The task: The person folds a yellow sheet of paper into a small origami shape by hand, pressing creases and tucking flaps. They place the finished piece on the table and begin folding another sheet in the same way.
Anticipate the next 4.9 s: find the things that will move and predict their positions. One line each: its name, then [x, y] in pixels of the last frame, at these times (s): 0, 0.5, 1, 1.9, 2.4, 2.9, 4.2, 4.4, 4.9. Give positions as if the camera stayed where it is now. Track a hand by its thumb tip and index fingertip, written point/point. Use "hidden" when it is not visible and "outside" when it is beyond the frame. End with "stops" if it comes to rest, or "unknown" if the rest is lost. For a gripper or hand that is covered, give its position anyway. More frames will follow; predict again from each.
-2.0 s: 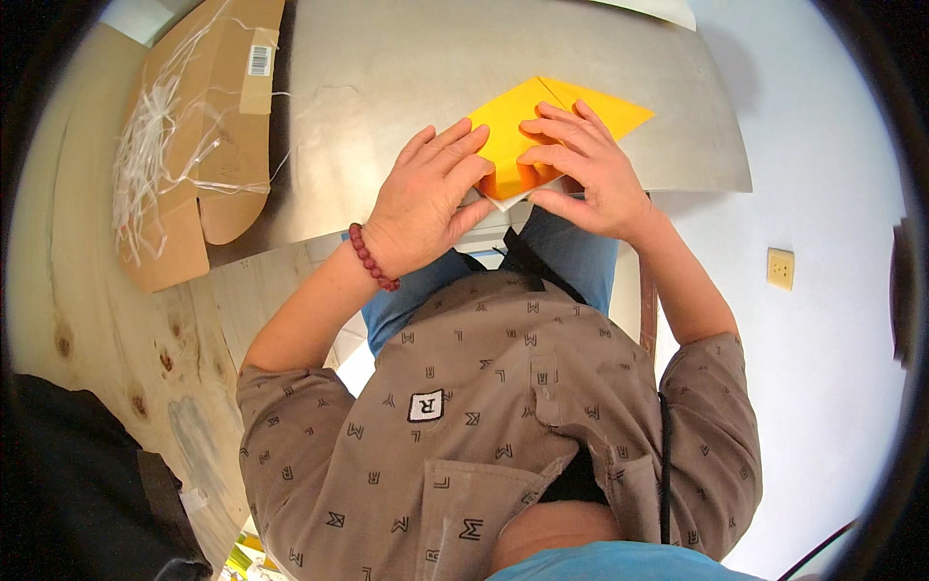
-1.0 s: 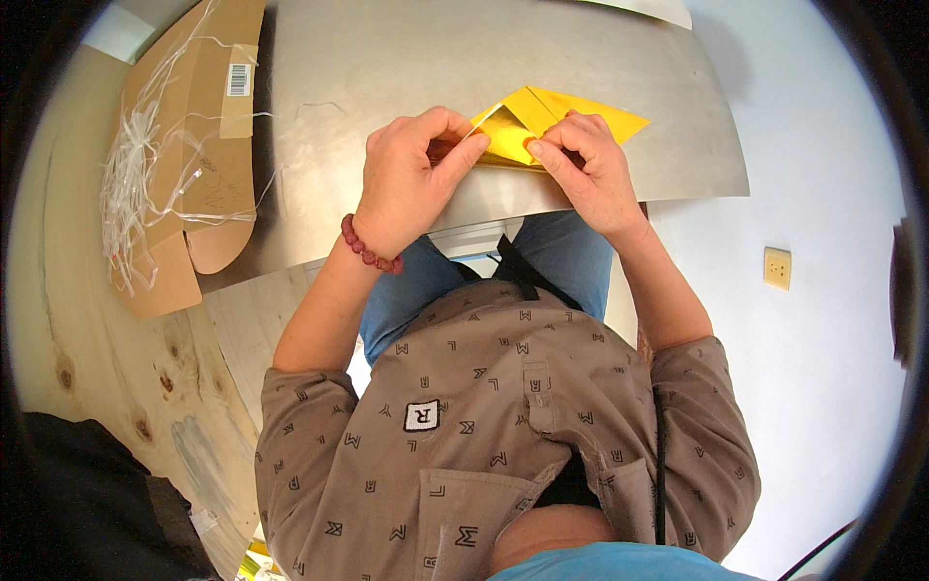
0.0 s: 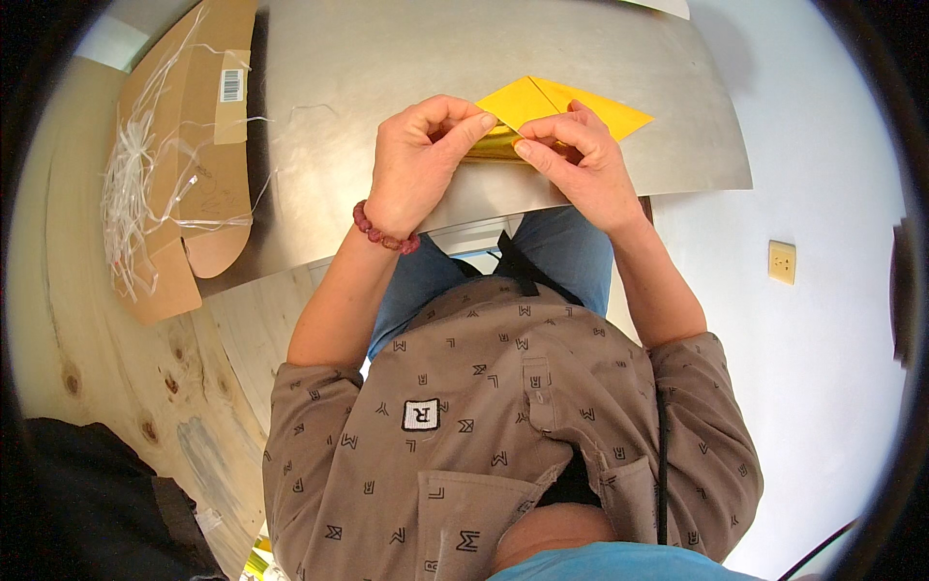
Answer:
left hand: [485, 120]/[486, 123] [479, 115]/[478, 118] [480, 115]/[471, 116] [474, 121]/[461, 106] [474, 122]/[459, 105] [504, 225]/[503, 155] [510, 255]/[493, 155] [505, 255]/[488, 154] [503, 258]/[480, 156]
right hand: [518, 153]/[523, 143] [519, 136]/[526, 137] [519, 137]/[524, 135] [525, 121]/[533, 123] [522, 117]/[535, 123] [528, 119]/[541, 122] [538, 129]/[549, 127] stops

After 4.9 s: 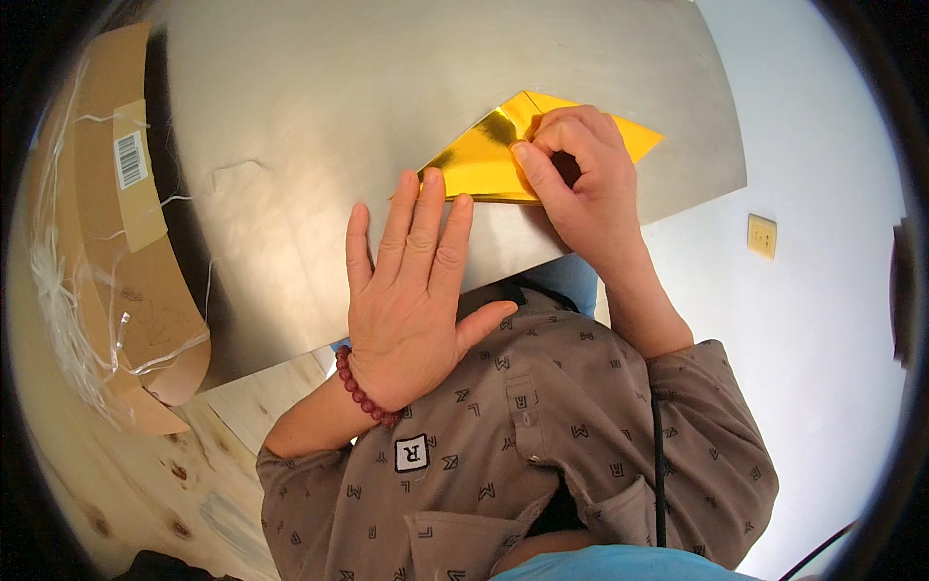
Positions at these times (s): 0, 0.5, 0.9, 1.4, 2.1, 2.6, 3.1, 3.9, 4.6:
gold foil origami paper: [523, 148] [518, 150] [517, 149] [516, 150] [516, 150] [518, 148] [512, 145] [501, 135] [519, 143]
right hand: [522, 151]/[546, 155] [517, 151]/[546, 158] [516, 152]/[546, 156] [514, 152]/[553, 161] [516, 151]/[548, 160] [515, 150]/[546, 159] [506, 142]/[501, 116] [502, 134]/[491, 109] [442, 253]/[453, 184]

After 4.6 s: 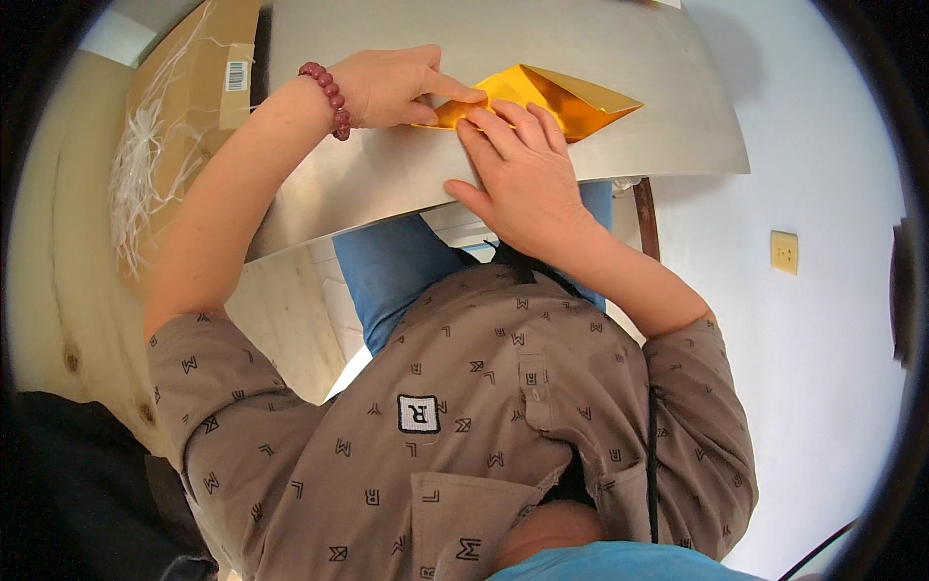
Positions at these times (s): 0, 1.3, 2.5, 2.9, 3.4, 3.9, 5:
gold foil origami paper: [523, 107] [521, 110] [529, 132] [521, 153] [518, 109] [522, 107] [510, 113]
left hand: [425, 117]/[474, 100] [524, 216]/[504, 129] [481, 198]/[480, 143] [479, 195]/[484, 178] [447, 88]/[444, 78] [521, 142]/[486, 76] [502, 150]/[485, 93]
right hand: [455, 186]/[467, 128] [508, 205]/[487, 148] [582, 184]/[600, 111] [577, 184]/[565, 155] [558, 81]/[540, 64] [530, 129]/[548, 60] [515, 104]/[507, 72]

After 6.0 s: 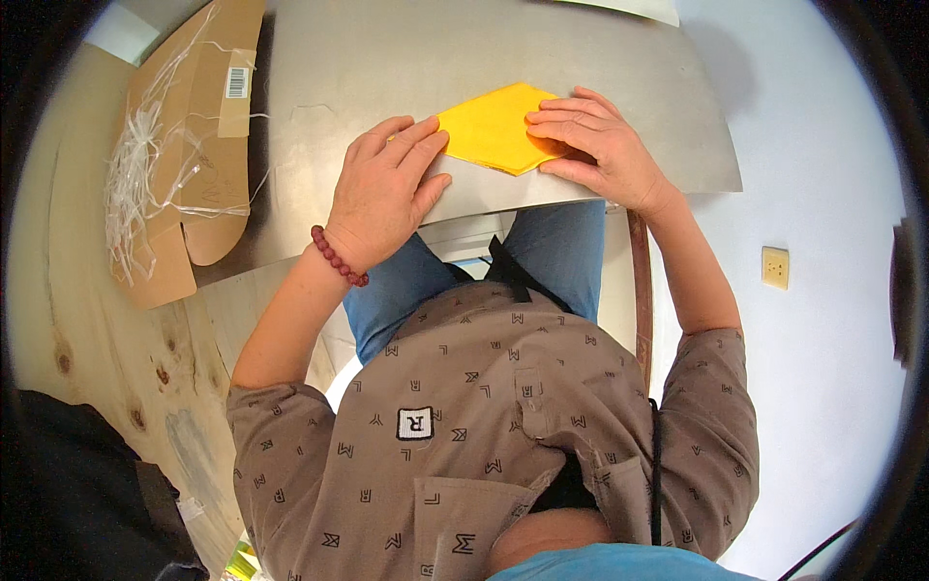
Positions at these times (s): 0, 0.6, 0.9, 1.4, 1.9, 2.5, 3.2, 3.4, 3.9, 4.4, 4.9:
gold foil origami paper: [511, 129] [505, 122] [516, 111] [522, 111] stops
left hand: [439, 178]/[440, 138] [482, 206]/[477, 159] [502, 207]/[499, 161] [511, 213]/[505, 162] [510, 213]/[505, 162] [484, 167]/[495, 140] [482, 171]/[509, 132] [482, 175]/[508, 136] [482, 174]/[504, 133] [474, 154]/[490, 131] [490, 118]/[496, 98]
right hand: [544, 166]/[535, 129] [514, 85]/[513, 53] [513, 83]/[532, 43] [521, 82]/[536, 47] [514, 85]/[534, 50] stops

